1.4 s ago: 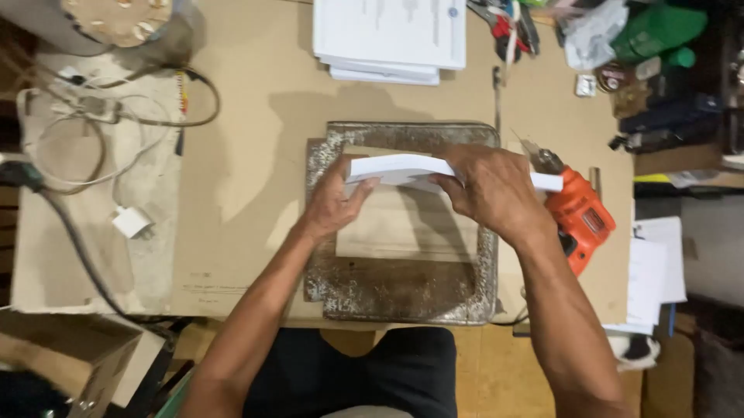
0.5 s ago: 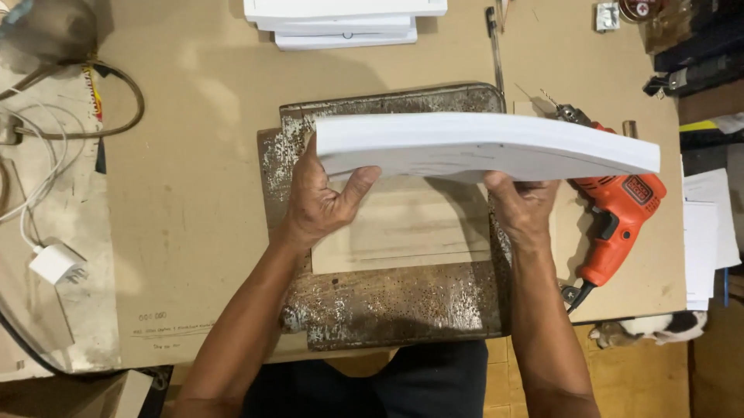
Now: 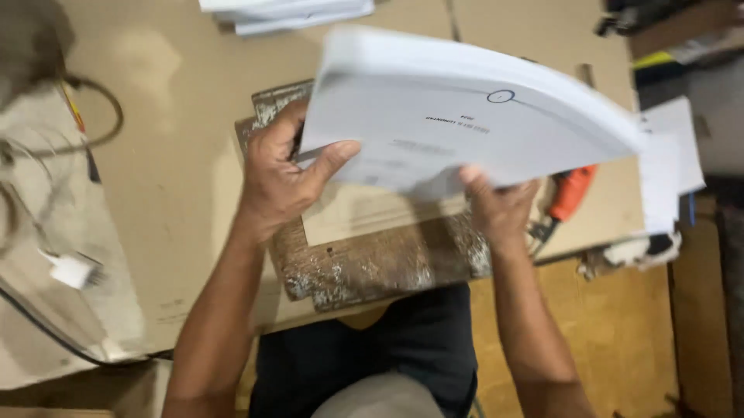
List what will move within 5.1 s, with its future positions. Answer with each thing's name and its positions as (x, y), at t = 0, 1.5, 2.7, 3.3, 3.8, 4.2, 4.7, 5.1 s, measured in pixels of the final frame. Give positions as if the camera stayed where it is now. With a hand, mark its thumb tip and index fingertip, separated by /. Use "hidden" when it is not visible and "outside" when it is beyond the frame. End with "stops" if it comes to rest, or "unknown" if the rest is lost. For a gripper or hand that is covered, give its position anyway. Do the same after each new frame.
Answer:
stack of white printed pages with blue-striped cover: (459, 116) (395, 200) (393, 194) (385, 194) (384, 191) (382, 180) (380, 170) (381, 176)
left hand: (361, 148)/(339, 121) (385, 158)/(376, 143) (341, 124)/(343, 118) (299, 192)/(274, 178) (297, 174)/(271, 145) (298, 174)/(276, 142) (296, 163)/(295, 152) (295, 161)/(293, 148)
right hand: (473, 159)/(504, 131) (422, 256)/(453, 243) (420, 249)/(460, 234) (467, 218)/(484, 203) (458, 151)/(470, 126) (457, 148)/(474, 114) (454, 119)/(449, 101) (447, 114)/(443, 110)

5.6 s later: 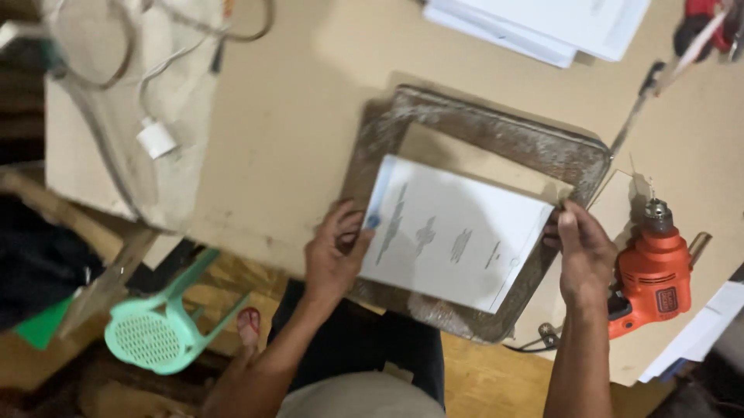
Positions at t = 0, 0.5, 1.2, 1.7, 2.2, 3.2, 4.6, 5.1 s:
brown cardboard strip: (602, 221) (602, 221) (580, 232) (563, 285) (526, 250) (528, 254) (539, 259) (543, 263)
left hand: (370, 230)/(349, 202) (360, 242)/(357, 221) (381, 235)/(357, 205) (385, 238)/(365, 208) (392, 241)/(369, 213) (375, 234)/(365, 220) (373, 244)/(366, 218) (356, 252)/(360, 224)
right hand: (565, 213)/(566, 204) (512, 259)/(523, 254) (565, 232)/(623, 236) (574, 300)/(572, 296) (543, 287)/(543, 264) (529, 273)/(535, 259) (527, 275)/(527, 263) (529, 272)/(529, 272)

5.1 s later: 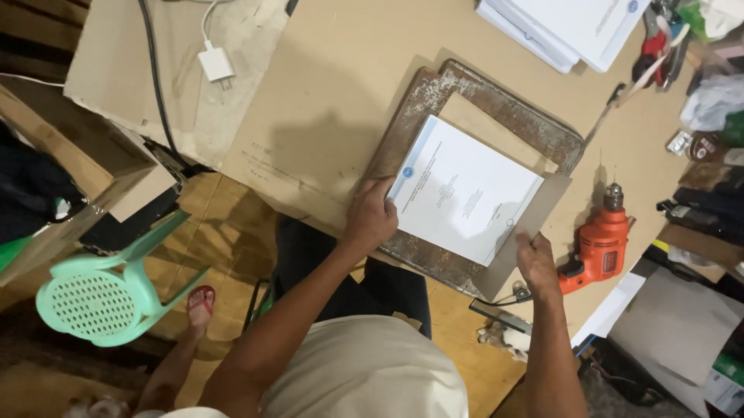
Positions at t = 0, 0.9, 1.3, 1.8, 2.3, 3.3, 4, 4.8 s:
brown cardboard strip: (525, 232) (576, 188) (579, 194) stops
left hand: (390, 201)/(392, 178) (412, 202)/(392, 176) (409, 199)/(396, 175) (395, 207)/(386, 186) (385, 225)/(394, 192) (373, 214)/(381, 216) (439, 150)/(430, 118) (439, 133)/(448, 111)
right hand: (520, 233)/(516, 238) (582, 191)/(604, 188) (517, 262)/(513, 258) (490, 258)/(491, 256) (499, 259)/(492, 257) (480, 263)/(484, 260) (528, 225)/(535, 216) (541, 179)/(546, 167)

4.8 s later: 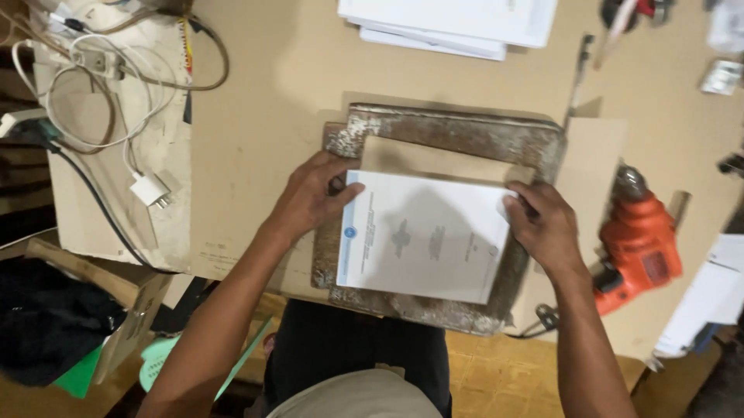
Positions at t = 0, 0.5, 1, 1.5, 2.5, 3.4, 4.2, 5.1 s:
stack of white printed pages with blue-striped cover: (423, 237) (421, 226) (423, 219) (425, 225) (430, 235) (424, 227) (423, 233) (421, 233)
brown cardboard strip: (587, 192) (587, 192) (587, 192) (587, 192) (623, 284) (454, 318) (449, 308) (456, 319)
left hand: (356, 192)/(361, 164) (357, 189)/(354, 154) (359, 187)/(364, 163) (360, 191)/(364, 166) (486, 201)/(498, 185) (485, 202)/(489, 180) (488, 206)/(490, 183) (489, 202)/(497, 176)
right hand: (507, 199)/(510, 183) (505, 208)/(521, 176) (510, 203)/(517, 177) (512, 195)/(516, 186) (610, 301)/(593, 292) (436, 324)/(439, 311) (450, 304)/(464, 314) (460, 313)/(463, 319)

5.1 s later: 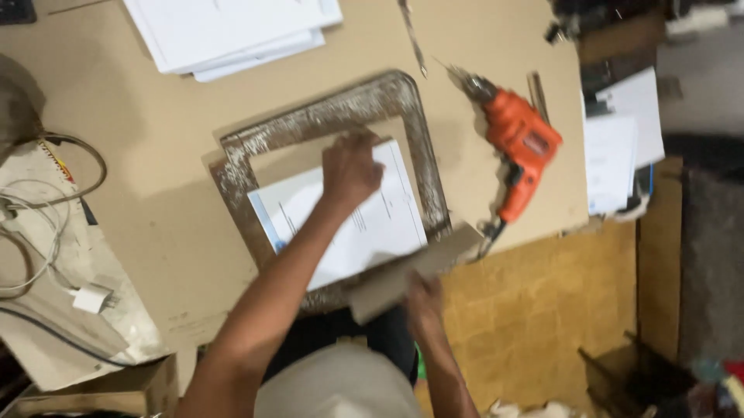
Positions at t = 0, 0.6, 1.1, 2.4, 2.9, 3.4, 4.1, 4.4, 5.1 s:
stack of white printed pages with blue-striped cover: (339, 217) (327, 197) (326, 199) (342, 214) (354, 284) (364, 181) (363, 174) (330, 193) (392, 144)
brown cardboard strip: (415, 273) (468, 211) (435, 189) (413, 255) stops
left hand: (380, 164)/(375, 140) (371, 149)/(370, 142) (368, 151)/(367, 142) (310, 258)/(289, 256) (289, 378)/(244, 311) (296, 214)/(276, 205) (296, 205)/(276, 192) (296, 212)/(273, 193) (309, 190)/(285, 159)
right hand: (411, 266)/(425, 270) (469, 234)/(472, 231) (447, 212)/(447, 212) (384, 189)/(385, 145) (398, 286)/(357, 269) (427, 174)/(432, 164) (409, 150)/(442, 148) (364, 220)/(356, 143) (423, 161)/(450, 119)

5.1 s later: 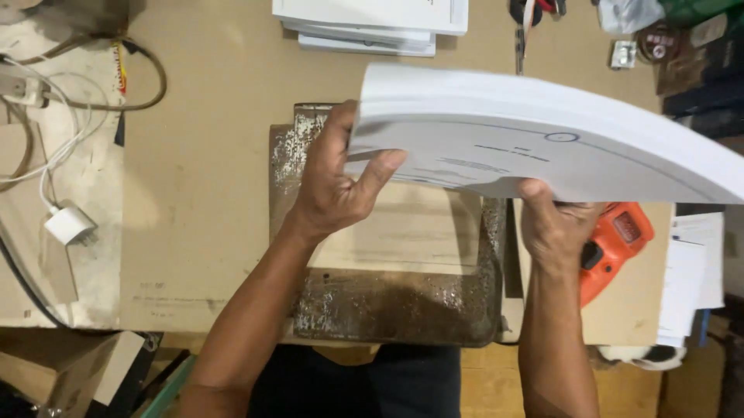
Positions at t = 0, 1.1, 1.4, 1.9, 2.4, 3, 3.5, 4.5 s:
stack of white printed pages with blue-striped cover: (511, 142) (506, 212) (508, 178) (429, 142) (432, 155) (379, 156) (493, 123) (477, 152)
left hand: (397, 158)/(383, 112) (519, 122)/(489, 144) (484, 194)/(476, 193) (322, 143)/(306, 127) (337, 161)/(312, 130) (340, 168)/(330, 136) (377, 153)/(365, 96) (360, 160)/(358, 129)
right hand: (530, 182)/(575, 146) (444, 202)/(454, 176) (477, 204)/(492, 174) (484, 177)/(507, 149) (488, 180)/(510, 146) (425, 189)/(427, 130) (508, 178)/(562, 136) (470, 176)/(503, 140)

